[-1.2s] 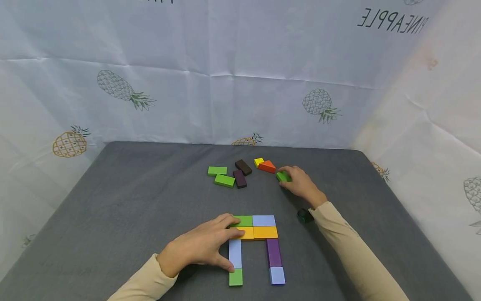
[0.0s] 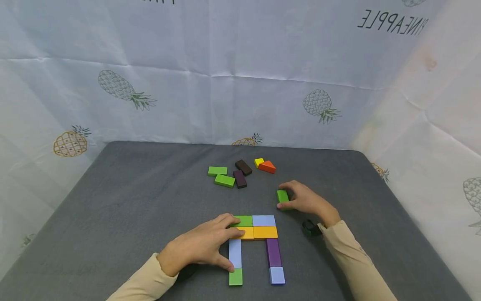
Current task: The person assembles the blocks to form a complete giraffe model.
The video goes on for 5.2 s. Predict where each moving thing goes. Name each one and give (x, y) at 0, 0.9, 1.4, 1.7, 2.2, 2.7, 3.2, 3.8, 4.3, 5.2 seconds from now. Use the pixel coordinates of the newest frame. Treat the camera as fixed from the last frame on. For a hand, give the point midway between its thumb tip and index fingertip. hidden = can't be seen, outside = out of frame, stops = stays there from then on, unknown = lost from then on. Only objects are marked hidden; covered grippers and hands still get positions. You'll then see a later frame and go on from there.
green rectangular block: (283, 197) (283, 209) (281, 216) stops
right hand: (279, 199) (280, 214) (279, 221) (279, 222) (279, 222) (279, 222) (279, 222) (280, 222) (279, 219) (256, 196)

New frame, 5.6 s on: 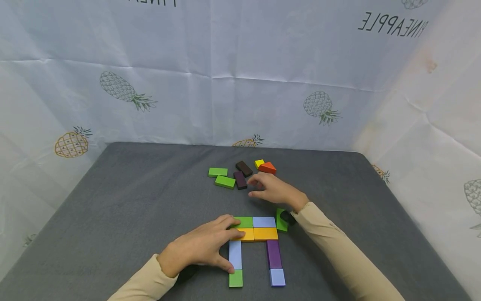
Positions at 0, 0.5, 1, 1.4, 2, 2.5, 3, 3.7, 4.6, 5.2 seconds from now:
dark purple rectangular block: (240, 180) (240, 180) (241, 181) (244, 180) (244, 183) (250, 181) (261, 180) (274, 182) (282, 191) (283, 197)
right hand: (248, 192) (240, 187) (236, 185) (241, 187) (241, 186) (247, 185) (259, 185) (272, 186) (280, 192) (281, 197)

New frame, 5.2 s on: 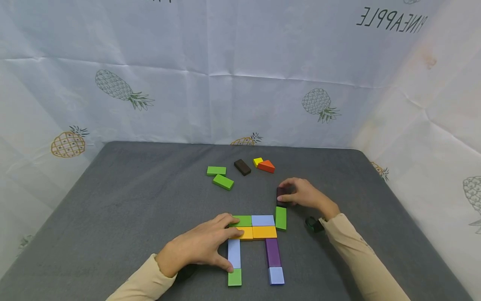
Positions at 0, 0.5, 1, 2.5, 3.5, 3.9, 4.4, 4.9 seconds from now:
dark brown rectangular block: (242, 166) (242, 166) (242, 166) (242, 166) (242, 167) (241, 167) (245, 175) (245, 176)
right hand: (280, 195) (279, 197) (279, 196) (253, 177) (240, 173) (240, 171) (248, 179) (242, 179)

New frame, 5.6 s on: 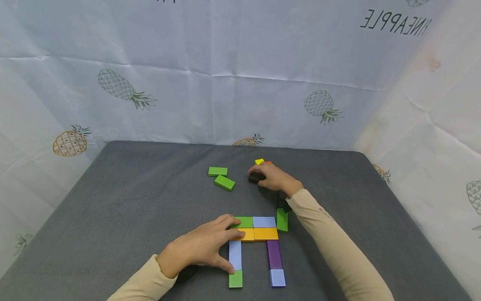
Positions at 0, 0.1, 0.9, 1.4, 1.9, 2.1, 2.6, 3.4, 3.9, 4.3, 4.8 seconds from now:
dark brown rectangular block: (256, 177) (258, 177) (274, 176) (281, 177) (285, 178) (286, 178) (285, 180) stops
right hand: (254, 180) (255, 180) (271, 180) (279, 180) (282, 181) (282, 179) (282, 180) (281, 180) (276, 176) (270, 175) (255, 176)

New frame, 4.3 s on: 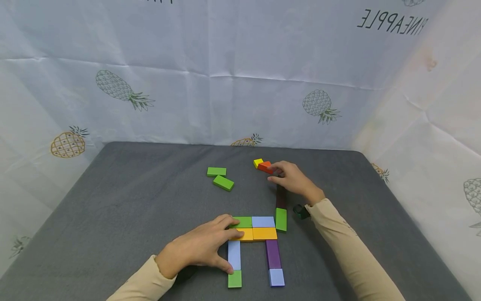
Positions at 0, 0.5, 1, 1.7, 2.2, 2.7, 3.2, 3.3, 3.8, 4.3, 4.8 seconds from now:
green rectangular block: (223, 183) (223, 183) (223, 183) (223, 183) (223, 182) (224, 185) (224, 187) (225, 187) (229, 184) (236, 180) (244, 174)
right hand: (269, 175) (254, 176) (239, 178) (226, 183) (224, 185) (224, 186) (221, 190) (221, 190) (225, 186) (232, 182) (240, 176)

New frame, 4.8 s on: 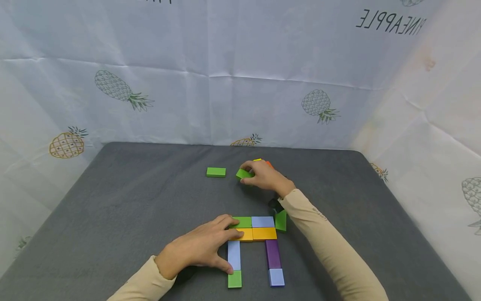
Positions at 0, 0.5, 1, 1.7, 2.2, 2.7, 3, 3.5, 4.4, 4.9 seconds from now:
green rectangular block: (243, 174) (253, 169) (262, 166) (276, 162) (282, 165) (283, 165) (281, 168) (281, 169) (281, 168) hidden
right hand: (240, 176) (249, 170) (259, 165) (272, 161) (281, 161) (282, 163) (282, 166) (282, 167) (280, 164) (270, 162)

